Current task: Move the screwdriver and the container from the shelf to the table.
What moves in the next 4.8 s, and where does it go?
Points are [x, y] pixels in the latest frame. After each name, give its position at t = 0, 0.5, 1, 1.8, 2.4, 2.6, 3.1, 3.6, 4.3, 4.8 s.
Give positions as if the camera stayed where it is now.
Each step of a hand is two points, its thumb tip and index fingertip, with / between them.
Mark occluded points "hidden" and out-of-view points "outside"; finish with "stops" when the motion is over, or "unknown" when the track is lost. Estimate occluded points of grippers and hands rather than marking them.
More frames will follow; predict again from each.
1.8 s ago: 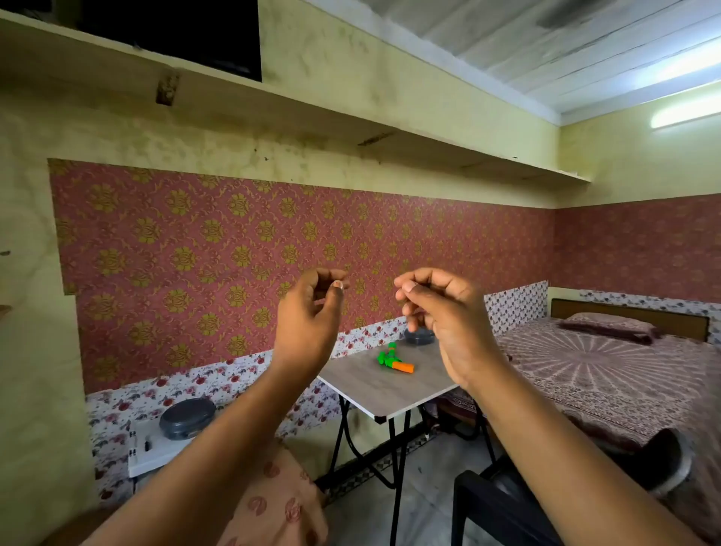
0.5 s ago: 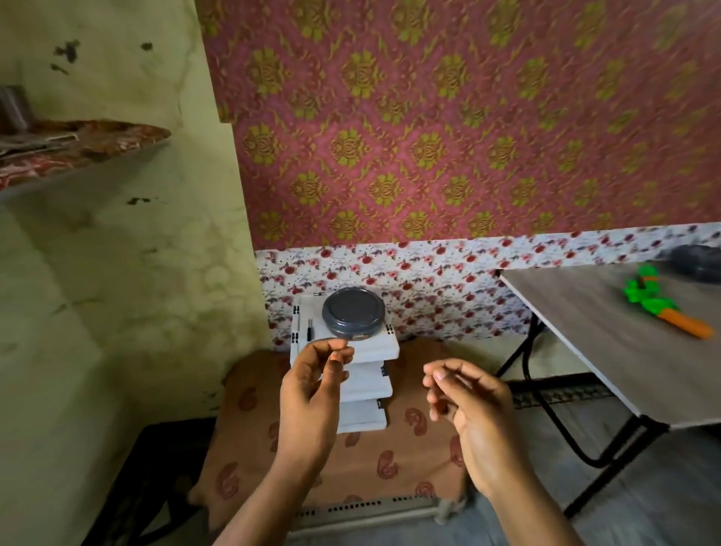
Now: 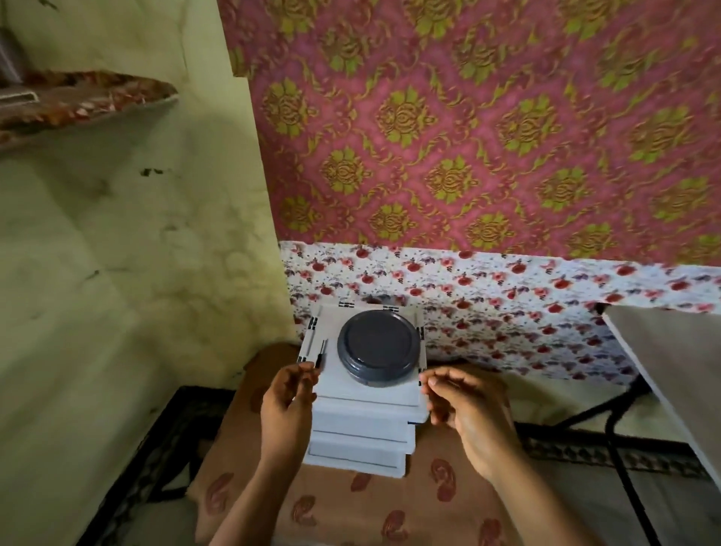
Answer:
small black-handled screwdriver: [321, 355] [320, 357] [383, 380] [524, 430] outside outside outside outside outside outside
round dark lidded container: [379, 346] [378, 345] [380, 352] [666, 513] outside outside outside outside outside outside
left hand: [307, 372]/[316, 368] [321, 358]/[316, 354] [319, 353]/[318, 355] [539, 427]/[532, 425] outside outside outside outside outside outside
right hand: [429, 380]/[418, 381] [404, 350]/[413, 354] [402, 355]/[406, 357] outside outside outside outside outside outside outside

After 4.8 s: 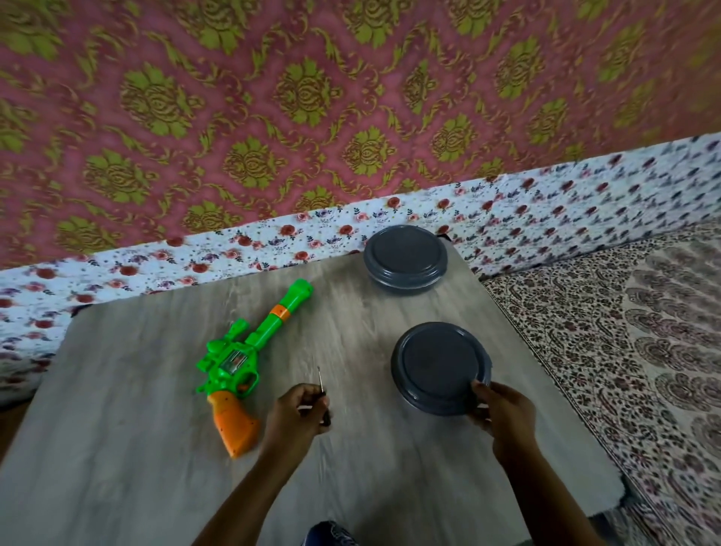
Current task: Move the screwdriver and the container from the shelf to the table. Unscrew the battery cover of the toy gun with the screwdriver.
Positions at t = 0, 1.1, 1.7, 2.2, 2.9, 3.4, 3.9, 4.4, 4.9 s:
small black-handled screwdriver: [323, 400] [198, 373] [215, 395] [253, 418] [297, 379] [303, 373] [291, 385] [252, 426] [253, 430]
round dark lidded container: [440, 367] [409, 377] stops
green and orange toy gun: [238, 362] [238, 362] [238, 362] [238, 362] [238, 361] [230, 356] [251, 348] stops
orange battery cover: [233, 424] [233, 424] [233, 424] hidden hidden [224, 426] [244, 411] [247, 417] [247, 420]
left hand: [323, 399]/[328, 398] [210, 391]/[190, 385] [214, 397]/[206, 399] [259, 417]/[254, 420] [248, 396]/[228, 410] [231, 404]/[220, 415] [202, 393]/[243, 375] [198, 396]/[241, 375] [200, 394]/[241, 385]
right hand: [473, 384]/[476, 386] [282, 375]/[272, 384] [277, 379]/[272, 395] [260, 402]/[265, 426] [298, 380]/[288, 377] [309, 365]/[296, 374] [292, 376]/[287, 381] [252, 422]/[244, 427] [249, 426]/[242, 433]

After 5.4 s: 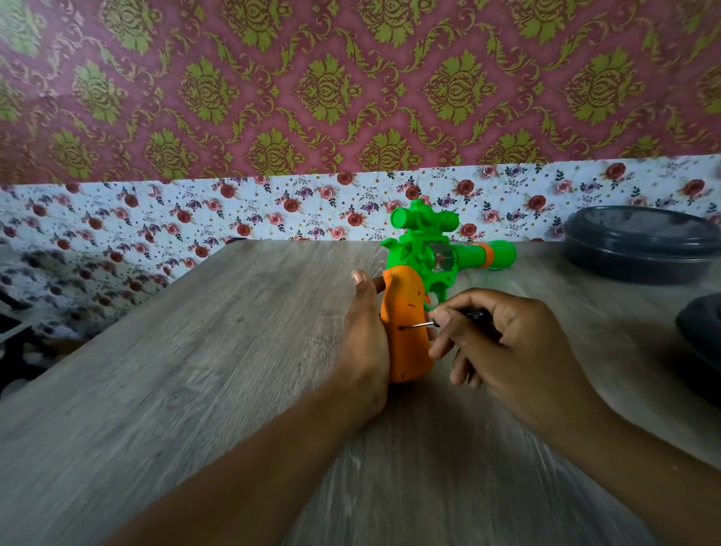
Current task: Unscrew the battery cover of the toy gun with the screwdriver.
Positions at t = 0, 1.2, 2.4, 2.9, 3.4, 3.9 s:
small black-handled screwdriver: [444, 322] [453, 325] [450, 329] [442, 338] [451, 332] [453, 326]
left hand: [360, 266]/[404, 276] [379, 262]/[428, 273] [372, 261]/[418, 276] [377, 265]/[408, 282] [360, 269]/[383, 270] [367, 265]/[386, 269]
right hand: [436, 308]/[429, 324] [429, 321]/[451, 323] [426, 334]/[434, 334] [420, 338]/[435, 339] [431, 315]/[445, 326] [433, 322]/[445, 327]

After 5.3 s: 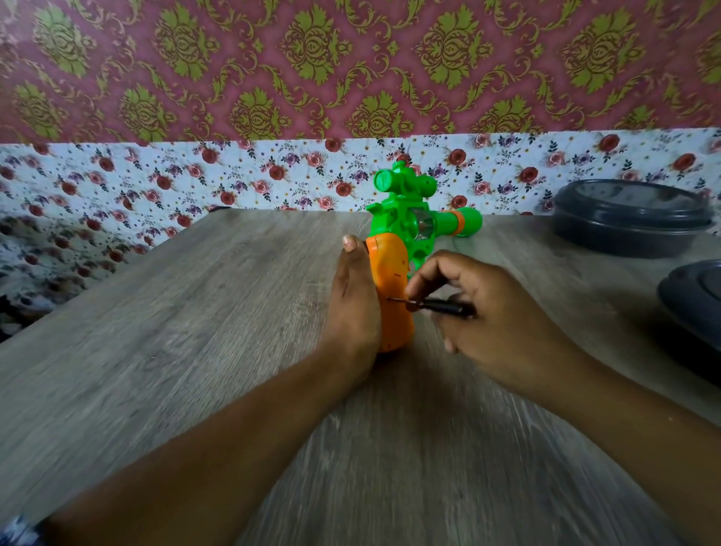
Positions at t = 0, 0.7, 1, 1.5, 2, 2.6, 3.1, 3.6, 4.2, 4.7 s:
small black-handled screwdriver: [434, 305] [360, 431] [366, 442] [456, 262] [457, 287] [454, 301] [456, 300] [472, 274] [465, 278] [460, 283]
green and orange toy gun: [406, 229] [390, 234] [393, 231] [399, 230] [415, 235] [412, 236] [411, 236] stops
orange battery cover: [398, 307] [392, 299] [393, 299] [400, 302] [416, 306] stops
left hand: [356, 223]/[380, 238] [348, 238]/[368, 238] [344, 235]/[360, 234] [357, 246]/[380, 245] [392, 264]/[407, 254] [389, 258]/[403, 257] [386, 259]/[401, 257] stops
right hand: [425, 313]/[405, 300] [390, 382]/[375, 374] [377, 431]/[361, 425] [449, 278]/[440, 274] [414, 299]/[426, 299] [418, 303]/[408, 304] [418, 302]/[406, 299] [420, 274]/[431, 299] [437, 283]/[440, 279] [444, 262]/[438, 285]

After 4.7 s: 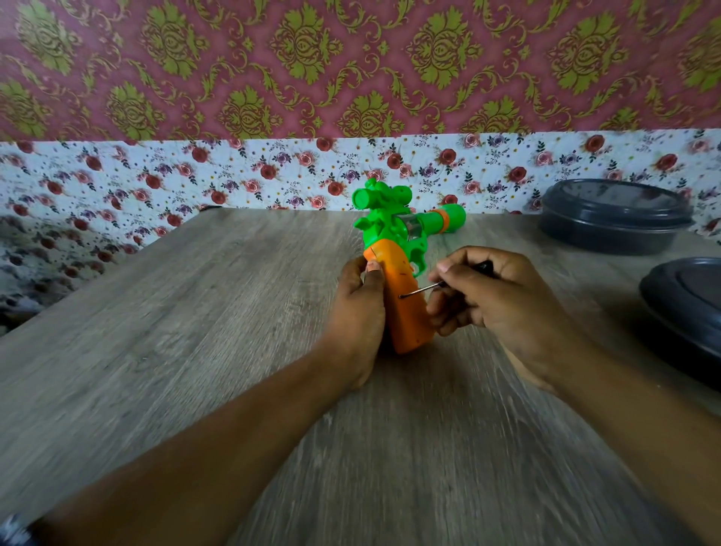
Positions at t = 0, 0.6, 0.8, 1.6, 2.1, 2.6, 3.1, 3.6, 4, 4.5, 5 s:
small black-handled screwdriver: [448, 281] [445, 281] [446, 277] [450, 284] [477, 251] [442, 313] [439, 319] [448, 310] [448, 312] [445, 318] [439, 309]
right hand: [433, 262]/[428, 283] [433, 268]/[441, 284] [429, 277]/[431, 282] [420, 291]/[418, 290] [453, 232]/[450, 259] [424, 311]/[407, 304] [414, 318]/[403, 301] [412, 309]/[402, 300] [414, 312]/[398, 298] [417, 310]/[404, 304] [406, 296]/[401, 295]

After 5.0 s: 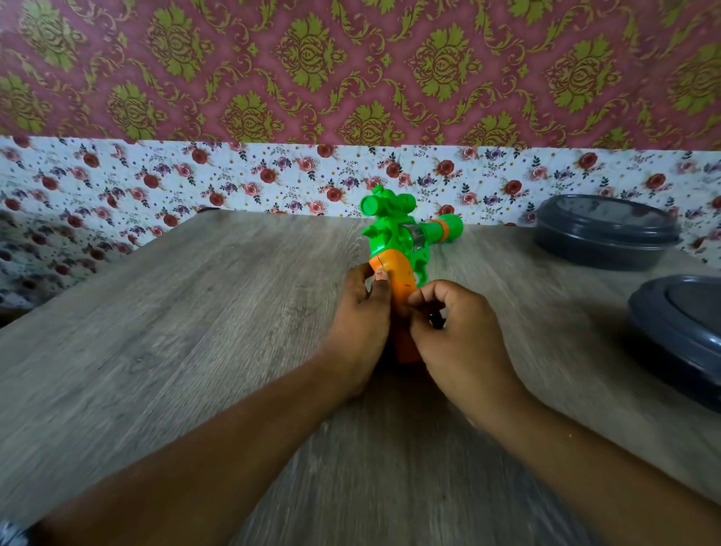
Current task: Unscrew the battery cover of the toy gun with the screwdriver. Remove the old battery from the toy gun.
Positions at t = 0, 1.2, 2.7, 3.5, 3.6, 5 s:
small black-handled screwdriver: [436, 319] [500, 276] [521, 302] [446, 260] [422, 255] [430, 269]
green and orange toy gun: [400, 242] [379, 254] [382, 248] [396, 241] [392, 239] [409, 238]
orange battery cover: [404, 313] [399, 319] [488, 304] [503, 309] stops
left hand: [381, 267]/[389, 259] [409, 293]/[391, 288] [365, 264]/[379, 262] [381, 261]/[396, 256] [380, 260]/[393, 254] [401, 299]/[406, 253]
right hand: [404, 305]/[399, 303] [470, 275]/[486, 295] [486, 318]/[518, 322] [448, 221]/[432, 259] [422, 231]/[407, 254] [429, 255]/[411, 268]

